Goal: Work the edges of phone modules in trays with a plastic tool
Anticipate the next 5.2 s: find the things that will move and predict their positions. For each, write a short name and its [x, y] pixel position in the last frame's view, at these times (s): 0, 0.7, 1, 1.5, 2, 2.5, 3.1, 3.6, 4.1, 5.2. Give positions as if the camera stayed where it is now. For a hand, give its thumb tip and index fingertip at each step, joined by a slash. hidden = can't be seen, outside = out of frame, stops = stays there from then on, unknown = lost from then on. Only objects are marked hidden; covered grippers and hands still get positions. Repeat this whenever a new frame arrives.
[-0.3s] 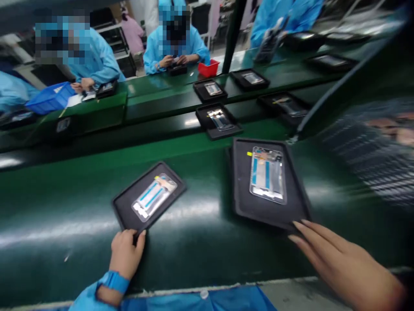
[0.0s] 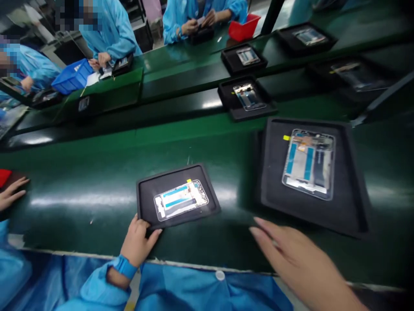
cream plastic pry tool: hidden hidden hidden [224, 207] [207, 216] [206, 216] [205, 217] [200, 217] [215, 209] [198, 196]
left hand: [159, 229]/[151, 228] [188, 230]/[191, 222] [189, 231]/[194, 228] [191, 218]/[193, 218] [192, 219]/[193, 216] [192, 219]/[193, 218] [192, 220]/[194, 218] [191, 220]/[195, 217] [192, 218]/[193, 219] [186, 203]/[188, 198]
right hand: [257, 232]/[251, 221] [199, 228]/[197, 229] [200, 231]/[198, 233] [213, 202]/[213, 195] [213, 212]/[212, 205] [214, 213]/[213, 206] [212, 212]/[210, 207] [201, 214]/[195, 215] [228, 197]/[224, 194] [203, 185]/[203, 182]

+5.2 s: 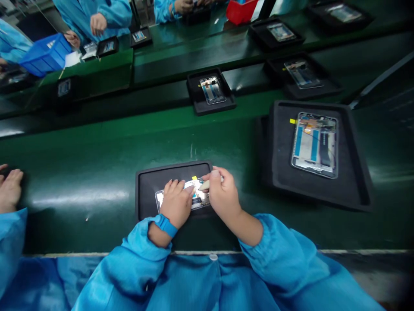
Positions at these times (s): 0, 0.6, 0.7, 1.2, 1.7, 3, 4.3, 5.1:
black tray with phone module: [177, 192] [177, 192] [177, 192] [177, 192] [177, 192] [179, 196] [22, 213] [22, 213]
black tray with phone module: [211, 91] [211, 91] [211, 91] [211, 91] [211, 91] [211, 91] [211, 91] [167, 90]
cream plastic pry tool: [206, 184] [201, 183] [198, 184] [200, 181] [201, 182] [214, 178] hidden [182, 127]
left hand: [191, 192]/[192, 187] [191, 192]/[194, 188] [190, 194]/[193, 189] [191, 191]/[193, 187] [192, 191]/[194, 189] [160, 221]/[156, 207] [121, 186]/[122, 188] unknown
right hand: [212, 171]/[210, 169] [200, 177]/[196, 175] [191, 179]/[188, 182] [198, 173]/[194, 175] [199, 175]/[195, 175] [223, 155]/[218, 157] [180, 140]/[181, 144] [188, 106]/[186, 112]

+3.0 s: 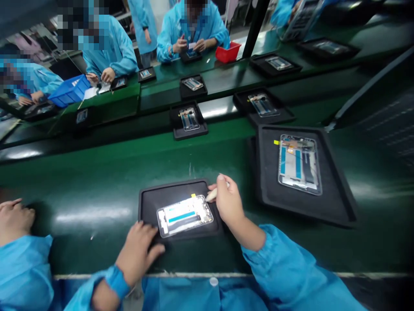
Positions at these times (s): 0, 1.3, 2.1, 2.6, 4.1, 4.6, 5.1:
black tray with phone module: [180, 213] [37, 234] stops
black tray with phone module: [188, 119] [188, 119] [170, 119] [163, 130] [191, 220] [200, 207] [195, 214]
cream plastic pry tool: [212, 195] hidden [183, 147] [187, 164] hidden hidden hidden
left hand: [161, 238]/[158, 224] [127, 203]/[127, 204] unknown
right hand: [218, 174]/[216, 175] [180, 159]/[181, 163] [188, 129]/[186, 134] [184, 146]/[183, 149] [207, 235]/[208, 232] [199, 222]/[201, 226] [200, 222]/[205, 229]

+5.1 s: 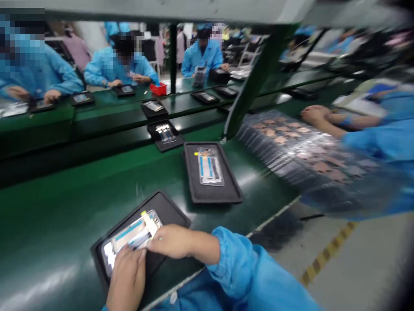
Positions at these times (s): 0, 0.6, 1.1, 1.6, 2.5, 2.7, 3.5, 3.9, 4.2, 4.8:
cream plastic pry tool: hidden [165, 229] [166, 237] [162, 247] [163, 233] [162, 233] [160, 236] [158, 236] [149, 238] [164, 222]
left hand: [142, 257]/[143, 253] [149, 250]/[151, 251] [150, 252]/[154, 256] [150, 257]/[154, 257] [153, 246]/[155, 246] [153, 245]/[155, 245] [153, 246]/[156, 245] [152, 247]/[155, 246] [149, 250]/[155, 244] [135, 243]/[136, 233]
right hand: [147, 246]/[154, 252] [169, 212]/[167, 211] [164, 217]/[164, 221] [156, 250]/[159, 253] [168, 221]/[166, 215] [168, 221]/[165, 216] [167, 228]/[163, 224] [161, 227]/[157, 229] [146, 233]/[150, 243] [168, 203]/[166, 206]

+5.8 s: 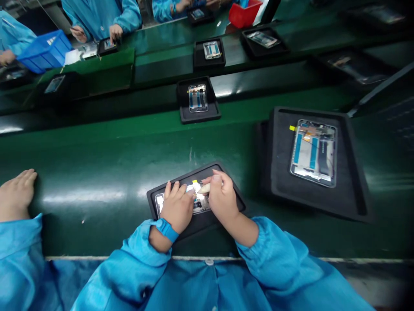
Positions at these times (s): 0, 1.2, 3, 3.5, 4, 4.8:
black tray with phone module: [193, 200] [193, 200] [83, 175] [57, 169] stops
black tray with phone module: [198, 99] [198, 99] [198, 99] [198, 99] [184, 181] [196, 200]
cream plastic pry tool: [206, 187] [209, 185] hidden hidden [184, 233] hidden
left hand: [192, 196]/[194, 191] [188, 194]/[189, 191] [119, 193]/[115, 194] [134, 188]/[132, 188] [156, 200]/[148, 192] [182, 217]/[180, 207]
right hand: [215, 175]/[211, 172] [219, 168]/[210, 176] unknown

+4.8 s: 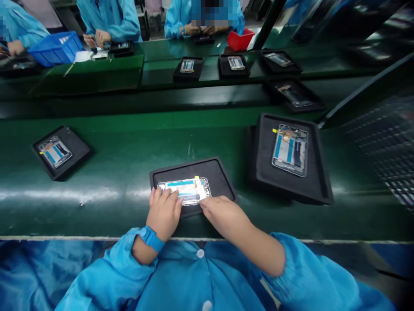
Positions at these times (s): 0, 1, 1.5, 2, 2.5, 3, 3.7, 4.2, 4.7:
cream plastic pry tool: hidden [216, 195] [212, 197] [208, 195] [214, 188] [213, 188] [203, 180] [203, 181] hidden
left hand: [179, 200]/[178, 192] [196, 203]/[197, 202] [196, 203]/[198, 203] [195, 203]/[197, 202] [195, 193]/[197, 191] [190, 188]/[191, 188] [193, 187]/[194, 185] [193, 188]/[194, 185] [189, 190]/[194, 185]
right hand: [204, 206]/[200, 208] [224, 182]/[220, 178] [217, 188]/[211, 187] [205, 188]/[200, 194] [224, 172]/[216, 178] [221, 170]/[214, 176] [208, 169]/[205, 167] [206, 171]/[204, 169] [189, 176]/[187, 181]

